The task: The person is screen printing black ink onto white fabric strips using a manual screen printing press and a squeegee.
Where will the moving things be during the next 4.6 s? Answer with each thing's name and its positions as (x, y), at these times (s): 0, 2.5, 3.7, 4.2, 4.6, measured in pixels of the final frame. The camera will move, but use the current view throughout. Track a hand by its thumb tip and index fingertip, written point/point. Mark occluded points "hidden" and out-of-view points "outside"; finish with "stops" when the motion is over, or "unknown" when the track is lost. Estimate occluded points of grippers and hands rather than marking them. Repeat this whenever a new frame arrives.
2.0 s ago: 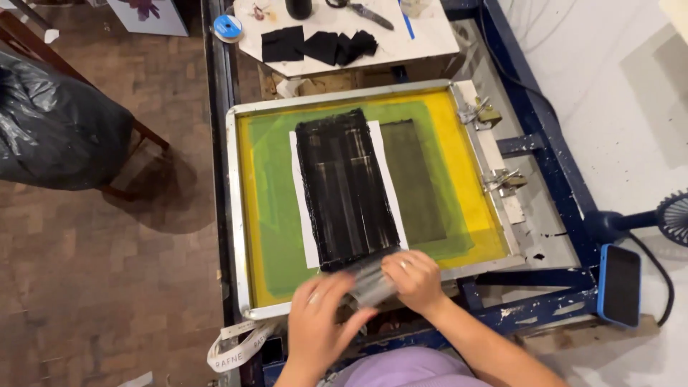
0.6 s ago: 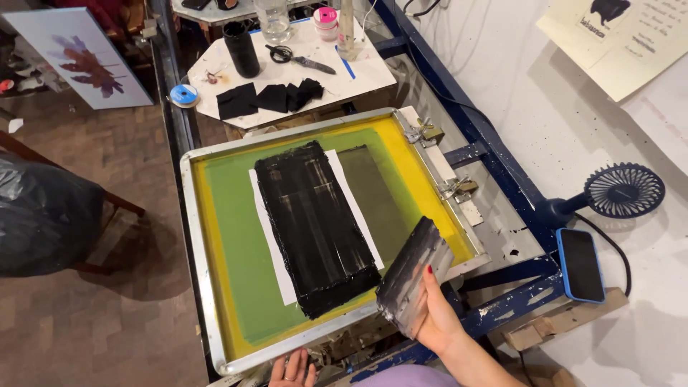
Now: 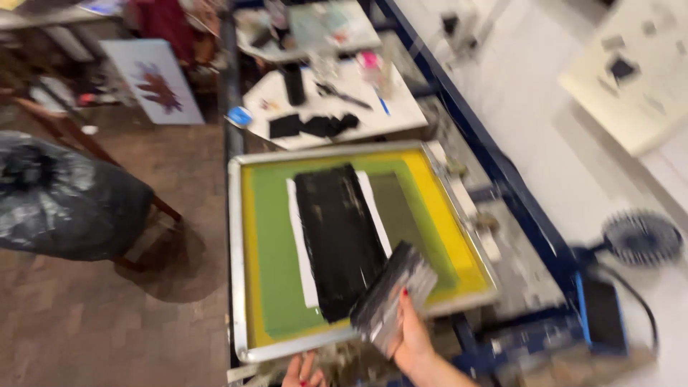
roll of clear tape: hidden outside (242, 1) outside (204, 45)
left hand: (298, 351)/(297, 354) (248, 131)/(259, 131) (261, 37)/(263, 36) (240, 30)/(245, 30) (234, 106)/(244, 104)

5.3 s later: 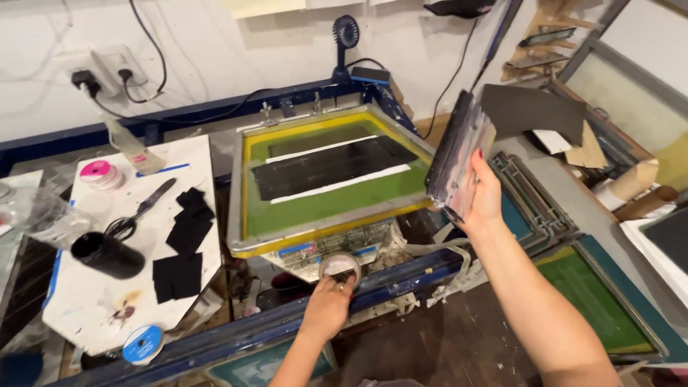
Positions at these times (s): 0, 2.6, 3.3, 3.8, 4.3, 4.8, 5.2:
ink-stained metal squeegee: (460, 157) (91, 322) (60, 337) (31, 351) outside (31, 312) (54, 278)
ink-covered spatula knife: (153, 199) (157, 182) (404, 226) (273, 201) (126, 174) outside outside
clear plastic bottle with white cap: (48, 218) (48, 218) (48, 218) (48, 218) (48, 218) (46, 212) (70, 188)
left hand: (342, 295)/(352, 275) (79, 369)/(70, 362) unknown
right hand: (473, 152)/(454, 146) (187, 192)/(191, 185) (416, 256)/(424, 250) (398, 187)/(399, 176) (276, 187)/(267, 181) (2, 202)/(25, 173) (45, 167)/(53, 154)

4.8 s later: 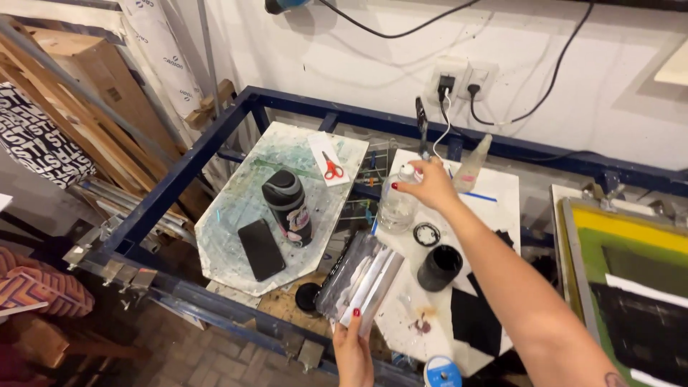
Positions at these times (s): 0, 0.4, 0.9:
ink-stained metal squeegee: (360, 279) (363, 250) (375, 238)
ink-covered spatula knife: (424, 134) (442, 112) (508, 74)
clear plastic bottle with white cap: (399, 199) (413, 183) (454, 165)
left hand: (353, 308)/(352, 309) (364, 275)/(357, 279) (377, 255)/(371, 268)
right hand: (395, 183)/(408, 163) (420, 163)/(426, 152) (477, 143)/(479, 132)

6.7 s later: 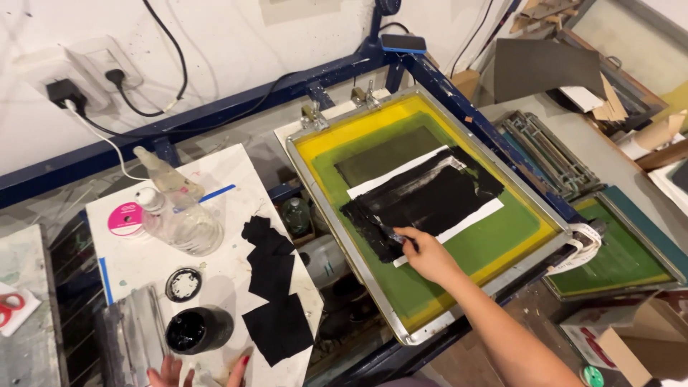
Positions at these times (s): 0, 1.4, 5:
ink-covered spatula knife: (393, 233) (266, 307) (411, 219)
open jar of black ink: (200, 330) (226, 326) hidden
left hand: (146, 364)/(164, 344) (243, 340)/(197, 319) unknown
right hand: (407, 244)/(394, 231) (303, 308)/(287, 301) (425, 243)/(417, 232)

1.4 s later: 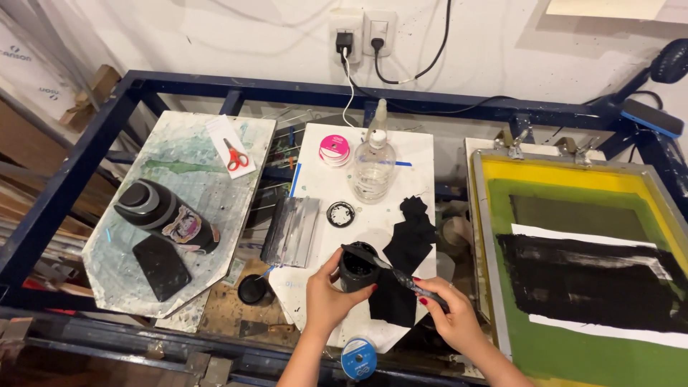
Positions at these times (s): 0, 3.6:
ink-covered spatula knife: (396, 275) (562, 294)
right hand: (425, 297)/(415, 283) (565, 327)/(561, 311)

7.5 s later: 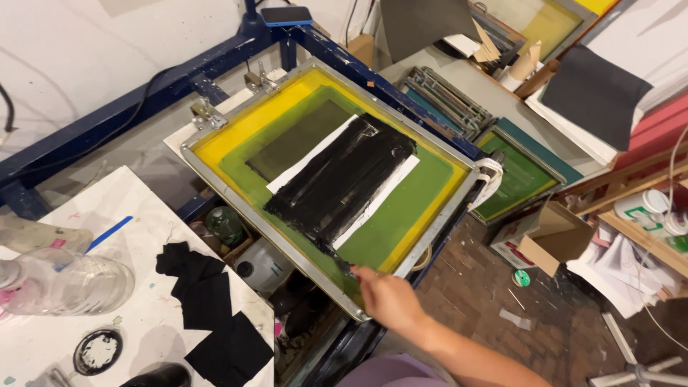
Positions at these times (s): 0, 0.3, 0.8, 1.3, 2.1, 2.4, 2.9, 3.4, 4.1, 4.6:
ink-covered spatula knife: (339, 258) (329, 207) (302, 185) (339, 216) (195, 330) (191, 346) (217, 324) (253, 294) (218, 353) (259, 335)
open jar of black ink: hidden hidden outside outside (157, 382) (156, 381) outside stops
right hand: (365, 282)/(349, 273) (360, 214)/(347, 209) (329, 174)/(314, 180) (366, 203)/(354, 210) (239, 320)/(216, 311) (231, 328)/(211, 328) (271, 296)/(247, 304) (300, 284)/(274, 284) (244, 342)/(245, 342) (290, 323)/(283, 320)

